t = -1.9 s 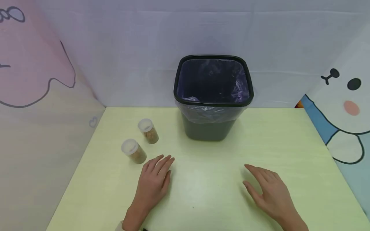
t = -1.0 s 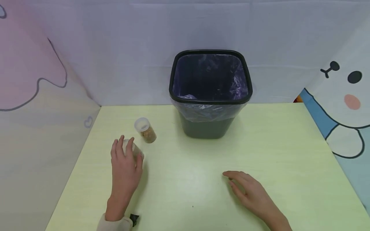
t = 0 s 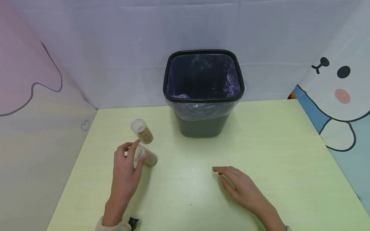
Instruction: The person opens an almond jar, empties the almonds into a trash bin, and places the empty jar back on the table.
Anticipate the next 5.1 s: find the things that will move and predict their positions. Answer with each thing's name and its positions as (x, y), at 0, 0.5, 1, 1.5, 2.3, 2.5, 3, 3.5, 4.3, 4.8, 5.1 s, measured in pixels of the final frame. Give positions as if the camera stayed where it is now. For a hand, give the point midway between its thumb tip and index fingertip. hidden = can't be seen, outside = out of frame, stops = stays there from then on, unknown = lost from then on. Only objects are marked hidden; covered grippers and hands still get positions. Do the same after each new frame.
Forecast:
clear almond jar: (147, 157) (168, 159) (186, 163) (199, 168) (211, 169) stops
translucent round jar lid: (138, 153) (158, 157) (172, 161) (184, 165) (194, 166) (195, 166) (196, 167) (195, 168) (195, 168) stops
left hand: (142, 149) (164, 156) (180, 161) (190, 164) (200, 165) (200, 165) (200, 166) (199, 166) (198, 164) (198, 160) (200, 160)
right hand: (215, 175) (209, 170) (204, 169) (204, 170) (206, 170) (208, 171) (208, 174) (207, 175) (207, 174) stops

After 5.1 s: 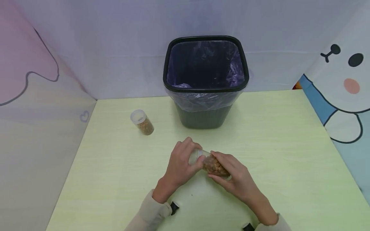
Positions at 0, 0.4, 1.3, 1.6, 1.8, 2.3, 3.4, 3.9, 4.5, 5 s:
clear almond jar: (212, 164) (217, 169) (211, 172) (211, 172) (211, 172) (215, 176) (217, 180) (216, 174) stops
translucent round jar lid: (196, 158) (199, 163) (195, 165) (195, 164) (195, 163) (202, 169) (207, 175) (207, 169) (207, 169) (204, 167)
left hand: (201, 153) (205, 160) (194, 162) (196, 159) (196, 158) (204, 164) (207, 173) (204, 170) (204, 165) (204, 162)
right hand: (209, 165) (211, 170) (206, 173) (206, 172) (208, 172) (206, 177) (207, 186) (209, 175) stops

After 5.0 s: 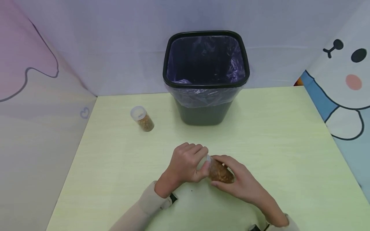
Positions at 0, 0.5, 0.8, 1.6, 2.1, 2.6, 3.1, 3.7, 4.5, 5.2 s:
clear almond jar: (218, 171) (218, 165) (220, 167) (222, 165) (220, 155) (216, 150) stops
translucent round jar lid: (204, 164) (205, 157) (206, 160) (208, 159) (206, 151) (201, 146) stops
left hand: (203, 159) (211, 149) (217, 154) (211, 160) (207, 151) (201, 146) (200, 143) (200, 146) stops
right hand: (209, 171) (211, 165) (214, 169) (216, 166) (215, 156) (211, 152) stops

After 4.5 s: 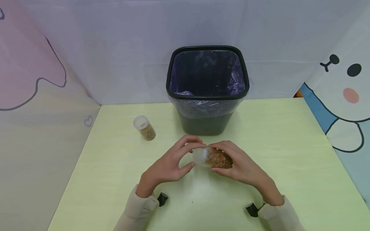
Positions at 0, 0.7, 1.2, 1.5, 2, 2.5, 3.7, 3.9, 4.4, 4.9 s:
left hand: (200, 155) (202, 155) (201, 156) (201, 156) (202, 156) (202, 158) (203, 159) (204, 158) (204, 156) (204, 162)

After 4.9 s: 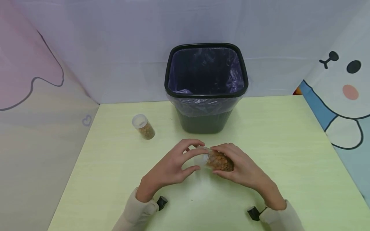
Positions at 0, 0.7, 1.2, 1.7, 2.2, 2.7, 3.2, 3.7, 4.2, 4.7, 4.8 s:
clear almond jar: (217, 160) (219, 160) (220, 160) (224, 161) (223, 162) (222, 162) (235, 156) (258, 137) (272, 111) (272, 91) (271, 87)
translucent round jar lid: (201, 157) (202, 156) (197, 156) (199, 160) (197, 162) stops
left hand: (203, 161) (202, 158) (198, 157) (200, 160) (199, 162) (197, 164) (196, 165) (186, 138) (163, 97) (159, 74) (160, 73)
right hand: (212, 162) (213, 162) (215, 161) (219, 163) (219, 164) (218, 164) (230, 158) (252, 141) (268, 116) (269, 96) (268, 92)

